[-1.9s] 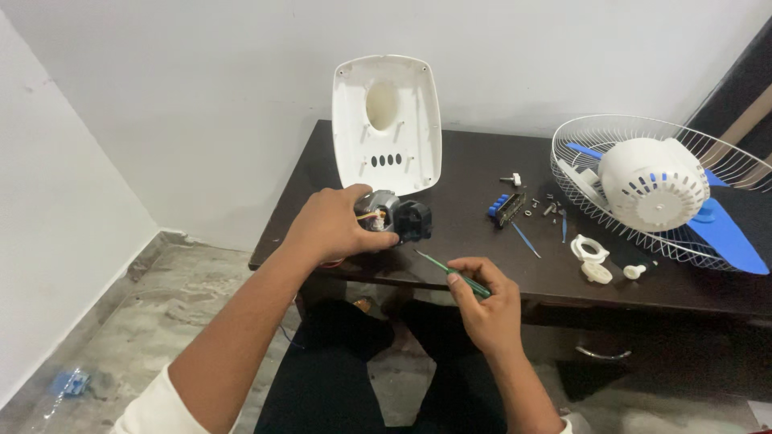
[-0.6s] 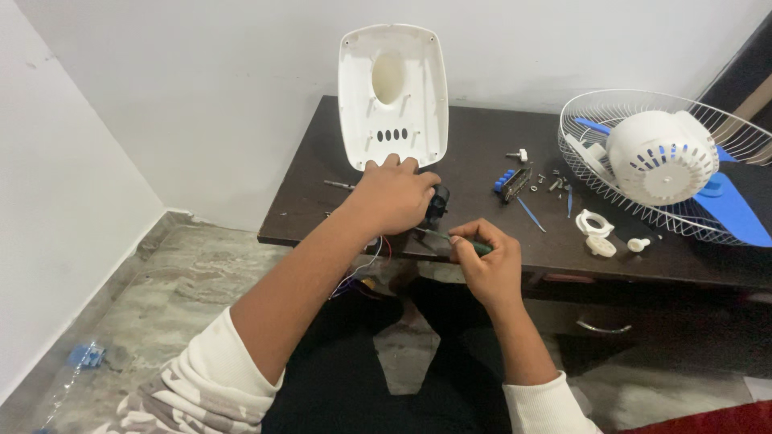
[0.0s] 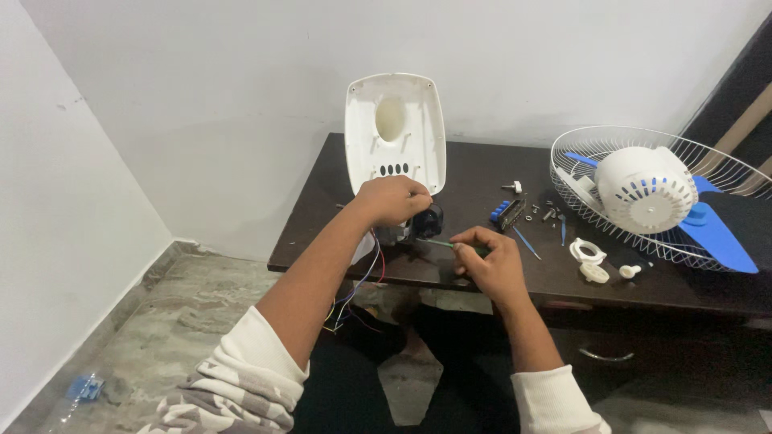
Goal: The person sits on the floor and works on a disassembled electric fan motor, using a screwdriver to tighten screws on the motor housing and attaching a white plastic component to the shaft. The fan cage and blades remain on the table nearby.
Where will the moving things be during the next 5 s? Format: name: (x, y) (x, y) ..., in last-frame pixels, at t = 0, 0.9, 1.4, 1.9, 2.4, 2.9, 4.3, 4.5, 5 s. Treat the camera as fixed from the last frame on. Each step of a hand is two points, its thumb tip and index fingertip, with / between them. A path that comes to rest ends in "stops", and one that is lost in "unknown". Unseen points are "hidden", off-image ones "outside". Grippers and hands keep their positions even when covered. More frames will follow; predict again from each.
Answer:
green screwdriver: (458, 246) (454, 241) (448, 242) (434, 245) (434, 238) (429, 240) hidden hidden hidden
left hand: (424, 202)/(426, 202) (421, 200)/(421, 202) (422, 198)/(417, 202) (435, 197)/(419, 188) (409, 195)/(406, 199) (406, 198)/(406, 201) (398, 192)/(408, 194) (412, 195)/(407, 196) (408, 203)/(403, 197)
right hand: (458, 246)/(452, 243) (453, 247)/(451, 242) (444, 243)/(445, 240) (432, 246)/(436, 242) (433, 234)/(432, 244) (436, 235)/(430, 251) (410, 230)/(422, 199) stops

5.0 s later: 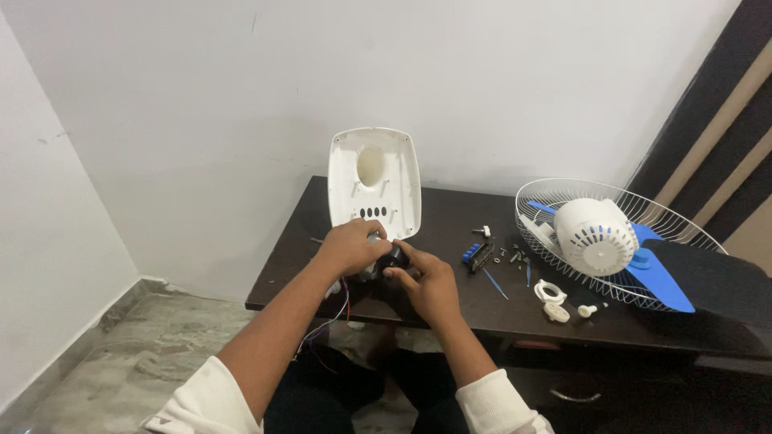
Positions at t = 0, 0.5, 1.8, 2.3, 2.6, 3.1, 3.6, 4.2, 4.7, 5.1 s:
right hand: (384, 274)/(397, 240) (400, 261)/(414, 237) (536, 259)/(528, 259) (528, 259)/(529, 264) (522, 261)/(525, 265) (516, 261)/(520, 264) (521, 254)/(522, 259) (511, 256)/(514, 256) (510, 251)/(514, 239) (437, 226)/(435, 221)

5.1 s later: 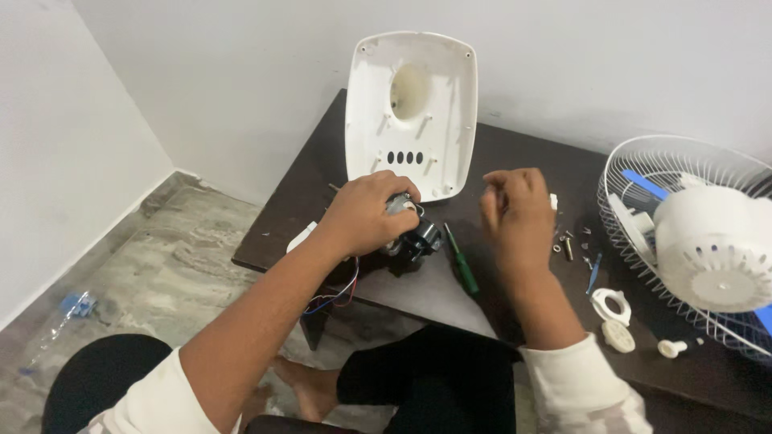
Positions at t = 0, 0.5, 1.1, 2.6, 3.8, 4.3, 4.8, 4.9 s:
fan motor with black gearbox and wires: (405, 227) (393, 221) (393, 219) (393, 212) (404, 213) stops
small metal screw: (487, 180) (481, 188) (427, 221) (414, 219) (446, 219) (435, 220) stops
left hand: (409, 217)/(411, 204) (400, 211)/(399, 197) (406, 206)/(401, 192) (409, 204)/(398, 184) (409, 205)/(397, 184) (403, 242)/(412, 194) (415, 228)/(408, 193) (414, 229)/(408, 193)
right hand: (489, 191)/(488, 181) (484, 200)/(482, 191) (429, 228)/(433, 218) (414, 230)/(421, 219) (453, 216)/(452, 220) (442, 215)/(440, 219) stops

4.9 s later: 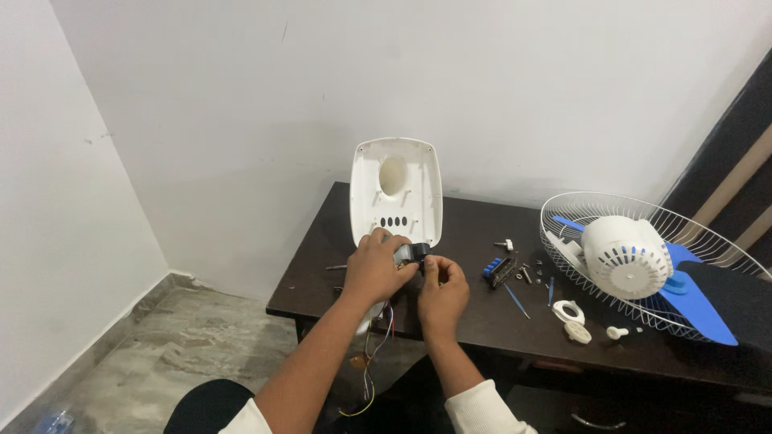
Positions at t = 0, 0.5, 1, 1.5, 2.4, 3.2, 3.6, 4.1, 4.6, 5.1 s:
green screwdriver: (464, 310) (464, 310) (464, 310) (464, 310) (464, 310) (464, 310) (464, 310) (455, 301) (447, 292) (440, 284)
small metal screw: (426, 259) (423, 257) (423, 257) (422, 260) (418, 256) (414, 267) (414, 272) (414, 271) (416, 267) hidden
right hand: (431, 258)/(431, 263) (426, 258)/(428, 263) (425, 255)/(426, 262) (425, 261)/(427, 261) (422, 263)/(422, 255) (415, 275)/(417, 263) (415, 280)/(418, 269) (418, 277)/(419, 269) (424, 271)/(423, 264) (437, 286)/(445, 269)

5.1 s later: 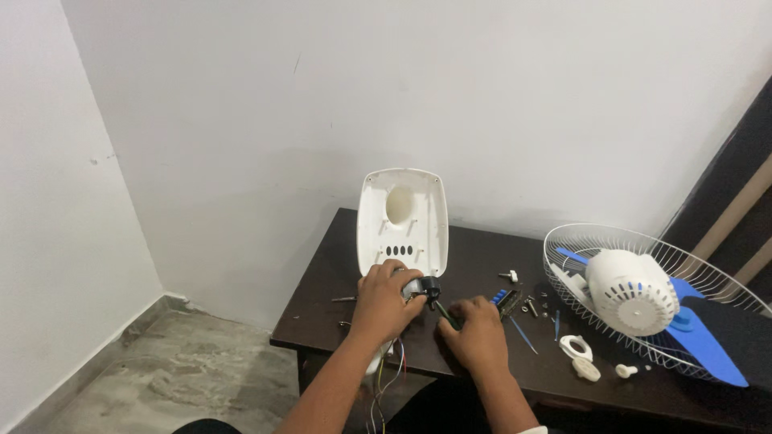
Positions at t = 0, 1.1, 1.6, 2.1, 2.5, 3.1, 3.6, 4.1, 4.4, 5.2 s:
green screwdriver: (449, 317) (459, 299) stops
right hand: (445, 319)/(454, 302) (466, 299)/(464, 298) (465, 297)/(463, 300) (467, 293)/(462, 313) (473, 292)/(468, 309) (470, 286)/(458, 307) (462, 297)/(471, 300) (465, 298)/(466, 297) (466, 295)/(467, 306) (471, 292)/(465, 311)

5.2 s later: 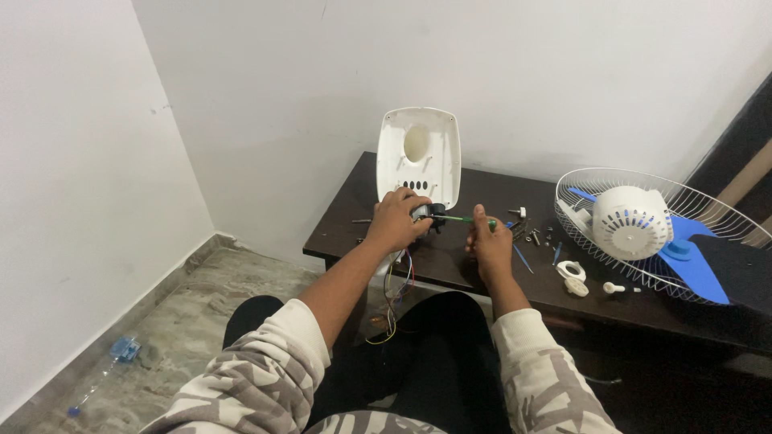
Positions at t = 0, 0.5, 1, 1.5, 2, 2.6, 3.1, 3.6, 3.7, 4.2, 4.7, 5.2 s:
right hand: (478, 209)/(473, 228) (479, 214)/(474, 214) (488, 210)/(483, 216) (483, 212)/(479, 217) (476, 215)/(476, 214) (476, 218)/(477, 218) (480, 215)/(477, 217) (472, 215)/(476, 213) (472, 212)/(471, 220) (473, 211)/(471, 223) (477, 220)/(473, 220) (475, 212)/(472, 229)

